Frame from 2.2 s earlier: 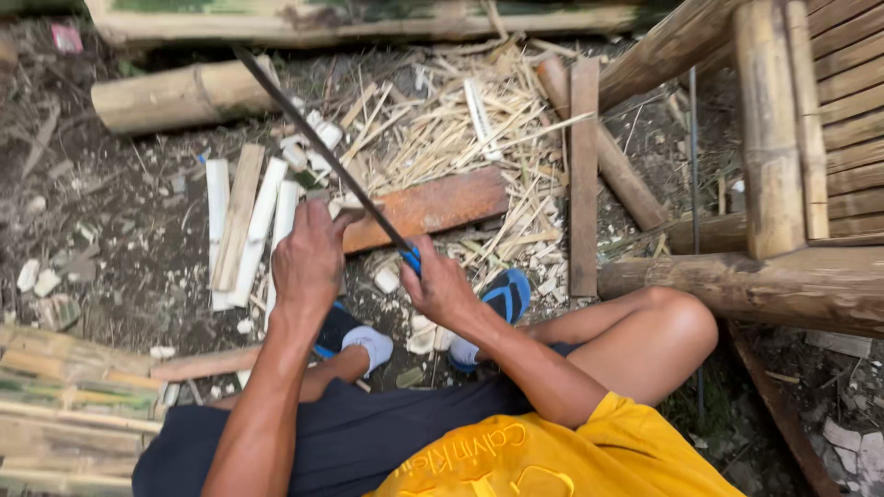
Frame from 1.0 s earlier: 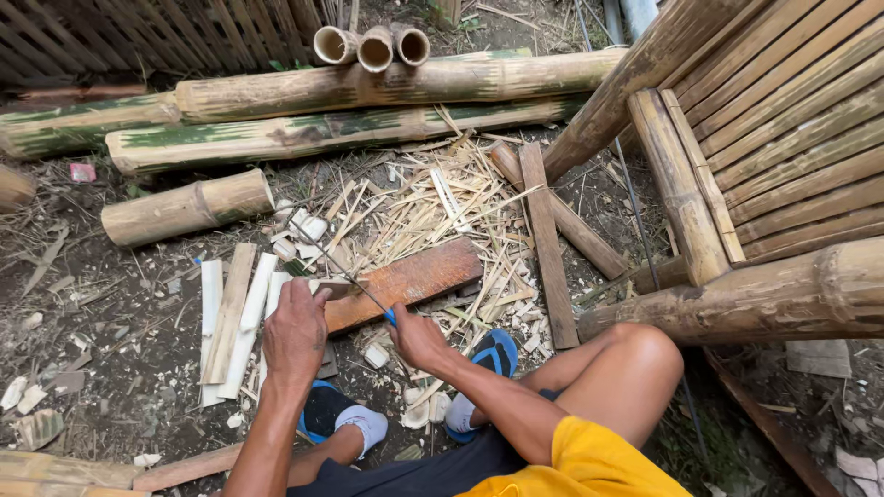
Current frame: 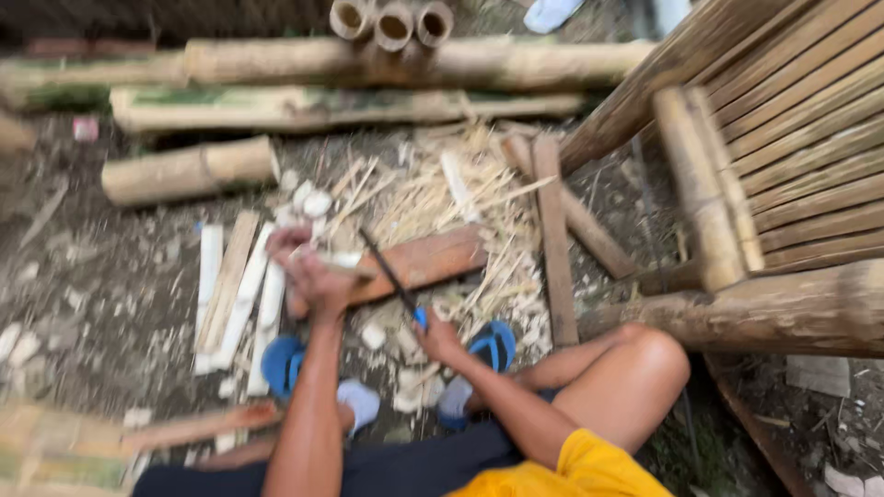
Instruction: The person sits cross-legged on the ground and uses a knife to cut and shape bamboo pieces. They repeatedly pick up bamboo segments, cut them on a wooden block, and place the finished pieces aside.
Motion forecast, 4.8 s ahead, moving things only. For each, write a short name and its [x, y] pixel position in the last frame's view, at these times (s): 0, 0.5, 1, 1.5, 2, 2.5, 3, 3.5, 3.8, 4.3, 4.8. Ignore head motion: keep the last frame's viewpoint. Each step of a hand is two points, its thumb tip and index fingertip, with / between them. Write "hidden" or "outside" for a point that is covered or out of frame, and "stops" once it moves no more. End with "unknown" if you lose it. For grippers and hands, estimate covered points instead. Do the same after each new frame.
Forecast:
long knife with blue handle: [395, 282] [346, 254] [343, 258] [350, 251] [374, 278] [364, 279] [360, 273] [416, 264] [419, 265] [370, 254] [387, 277]
split bamboo slat: [331, 266] [326, 262] [322, 262] [329, 249] [323, 249] [335, 269] [330, 269] [361, 312] [337, 231] [358, 252] [355, 262]
left hand: [306, 238]/[291, 217] [314, 244]/[248, 221] [316, 236]/[247, 219] [320, 231]/[252, 217] [305, 235]/[251, 220] [304, 264]/[306, 259] [291, 268]/[293, 264] [355, 264]/[375, 272] [371, 243]/[338, 229] [361, 243]/[340, 244] [364, 251]/[342, 247]
right hand: [414, 320]/[424, 307] [390, 302]/[401, 293] [379, 299]/[393, 286] [385, 297]/[396, 287] [405, 312]/[411, 302] [389, 317]/[394, 314] [399, 323]/[406, 308] [430, 318]/[439, 309] [429, 316]/[440, 308] [402, 321]/[408, 303] [403, 317]/[413, 304]

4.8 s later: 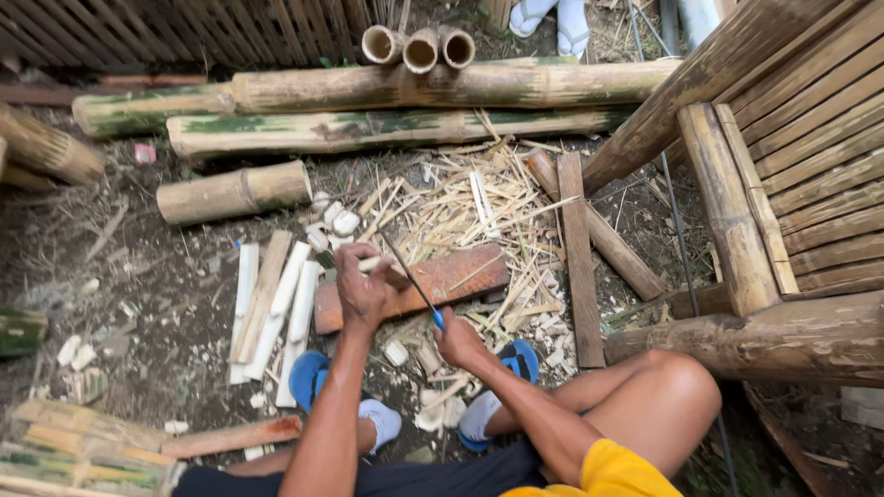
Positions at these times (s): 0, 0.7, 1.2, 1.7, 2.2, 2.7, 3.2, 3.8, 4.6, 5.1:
long knife with blue handle: [414, 287] [417, 281] [414, 279] [382, 263] [406, 287] [423, 280] [421, 280] [389, 272] [402, 270] [410, 276]
split bamboo slat: [384, 272] [367, 263] [365, 269] [363, 268] [362, 266] [365, 270] [372, 265] [375, 277] [355, 272] [360, 273]
left hand: [394, 261]/[372, 257] [354, 250]/[337, 248] [346, 250]/[336, 254] [349, 252]/[338, 257] [344, 250]/[333, 256] [337, 247]/[328, 247] [377, 252]/[353, 248] [373, 260]/[353, 261] [360, 259]/[338, 258] [353, 259]/[334, 256]

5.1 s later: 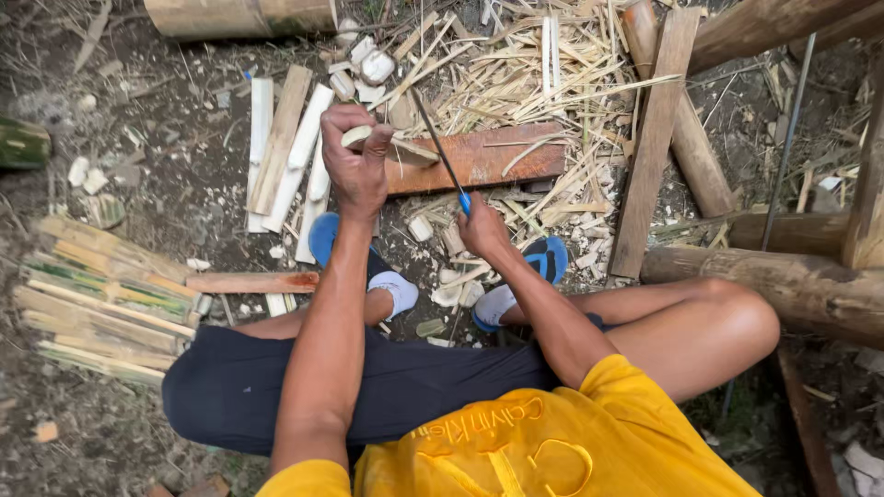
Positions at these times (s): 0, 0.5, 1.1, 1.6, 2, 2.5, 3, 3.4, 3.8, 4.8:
long knife with blue handle: [443, 157] [448, 165] [402, 134] [428, 165] [410, 170] [411, 156] [419, 160] [437, 172] [404, 192] [354, 209]
split bamboo slat: [395, 146] [384, 147] [401, 134] [382, 147] [377, 145] [376, 144] [364, 143] [358, 119] [253, 88] [99, 358]
left hand: [389, 126]/[365, 118] [369, 115]/[359, 101] [377, 119]/[344, 65] [348, 114]/[353, 102] [342, 106]/[341, 95] [346, 106]/[343, 96] [351, 99]/[347, 89] [411, 140]/[384, 112] [294, 139]/[256, 117] [240, 200]/[225, 181]
right hand: [459, 209]/[470, 198] [465, 216]/[477, 203] [440, 221]/[448, 196] [449, 225]/[455, 212] [437, 229]/[437, 215] [444, 224]/[451, 207] [454, 228]/[463, 215] [459, 230]/[465, 220] [438, 248]/[448, 241] [392, 252]/[400, 240]

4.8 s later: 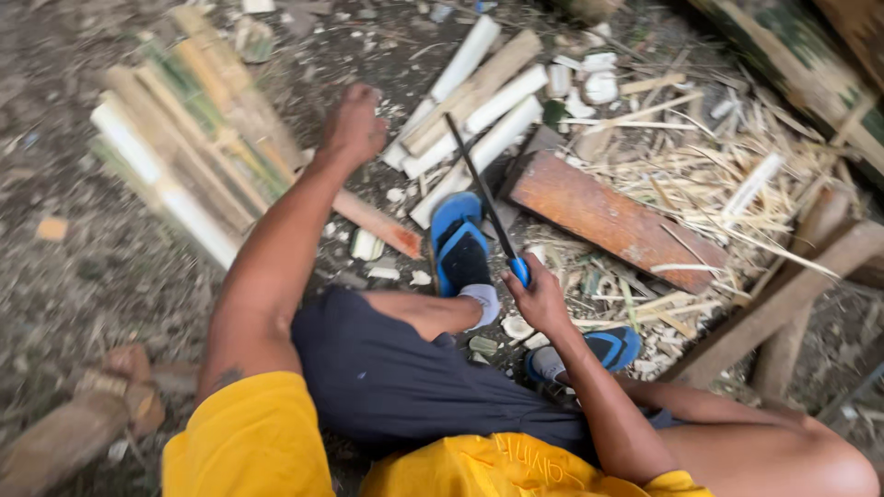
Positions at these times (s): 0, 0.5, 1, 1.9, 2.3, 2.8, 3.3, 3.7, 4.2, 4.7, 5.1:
long knife with blue handle: [489, 208] [564, 235] [608, 258] [680, 225] [688, 218] [635, 196] [625, 195] [634, 196] [624, 218] [613, 204] [597, 227]
tan split bamboo slat: [471, 91] [503, 97] [687, 211] [740, 335] [736, 325] [747, 319] [739, 305] [817, 328] [801, 328] [780, 316] [814, 332]
left hand: [378, 126]/[374, 98] [455, 150]/[447, 137] [632, 156]/[619, 123] [638, 250]/[629, 234] [628, 250]/[626, 241] [636, 250]/[628, 241] [629, 243]/[624, 226] [631, 244]/[637, 233] [636, 246]/[648, 237] [644, 249]/[646, 240] [634, 245]/[648, 232]
right hand: [502, 271]/[512, 261] [552, 296]/[553, 297] [577, 295]/[582, 293] [631, 318]/[657, 304] [645, 315]/[665, 302] [612, 290]/[633, 282] [604, 274]/[619, 272] [609, 280]/[630, 278] [604, 282]/[622, 282] [596, 266]/[618, 260] [580, 280]/[598, 273]

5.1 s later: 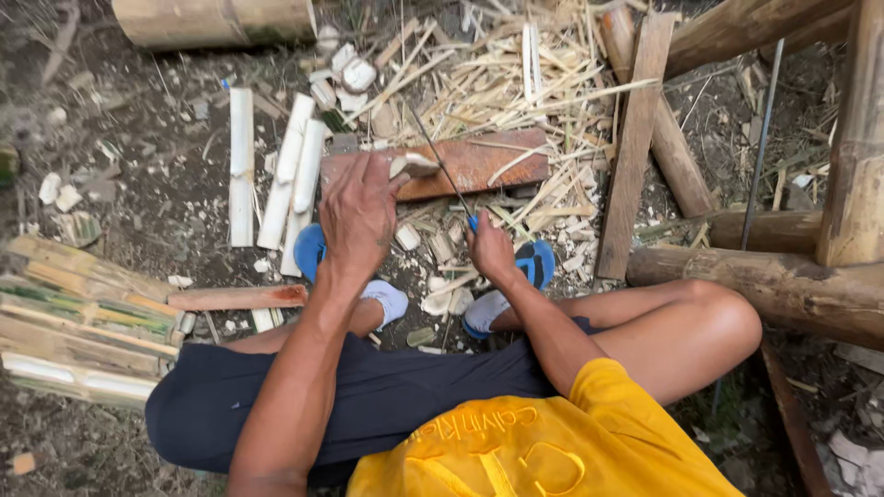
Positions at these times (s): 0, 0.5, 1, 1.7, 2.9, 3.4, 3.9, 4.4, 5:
long knife with blue handle: [447, 177] [423, 165] [391, 137] [413, 163] [440, 166] [403, 147] [424, 137] [420, 142] [421, 150]
tan split bamboo slat: [409, 166] [401, 193] [404, 170] [394, 178] [395, 195] [400, 190] [406, 180] [409, 183] [403, 174]
left hand: [395, 179]/[389, 164] [387, 205]/[390, 209] [382, 196]/[369, 192] [377, 195]/[363, 196] [392, 204]/[375, 177] [399, 192]/[382, 180] [403, 190]/[386, 177] [408, 189]/[388, 181] [403, 180]/[382, 172]
right hand: [466, 227]/[477, 212] [451, 245]/[460, 224] [440, 236]/[446, 215] [440, 225]/[446, 212] [465, 234]/[472, 217] [461, 243]/[467, 220] [468, 236]/[478, 215] [458, 227]/[469, 213] [449, 221]/[461, 213]

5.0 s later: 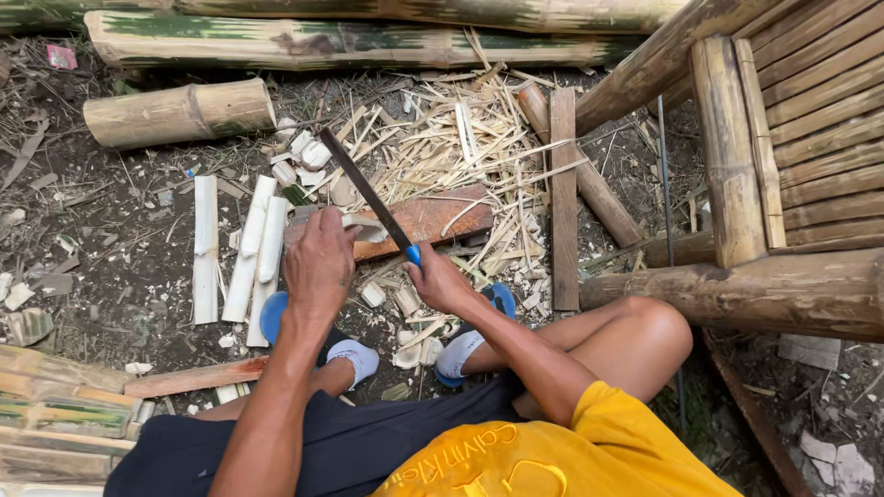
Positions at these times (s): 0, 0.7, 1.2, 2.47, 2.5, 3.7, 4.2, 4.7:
long knife with blue handle: [374, 204] [369, 190] [368, 223] [370, 175] [380, 170] [349, 206] [353, 193] [355, 203]
tan split bamboo slat: [358, 225] [357, 234] [349, 227] [347, 218] [348, 214] [338, 229] [332, 217] [331, 223]
left hand: [358, 230]/[339, 225] [357, 236]/[336, 231] [343, 239]/[325, 232] [336, 202]/[292, 174] [335, 202]/[290, 174] [316, 217]/[327, 215] [315, 209]/[298, 186] [310, 210]/[281, 176]

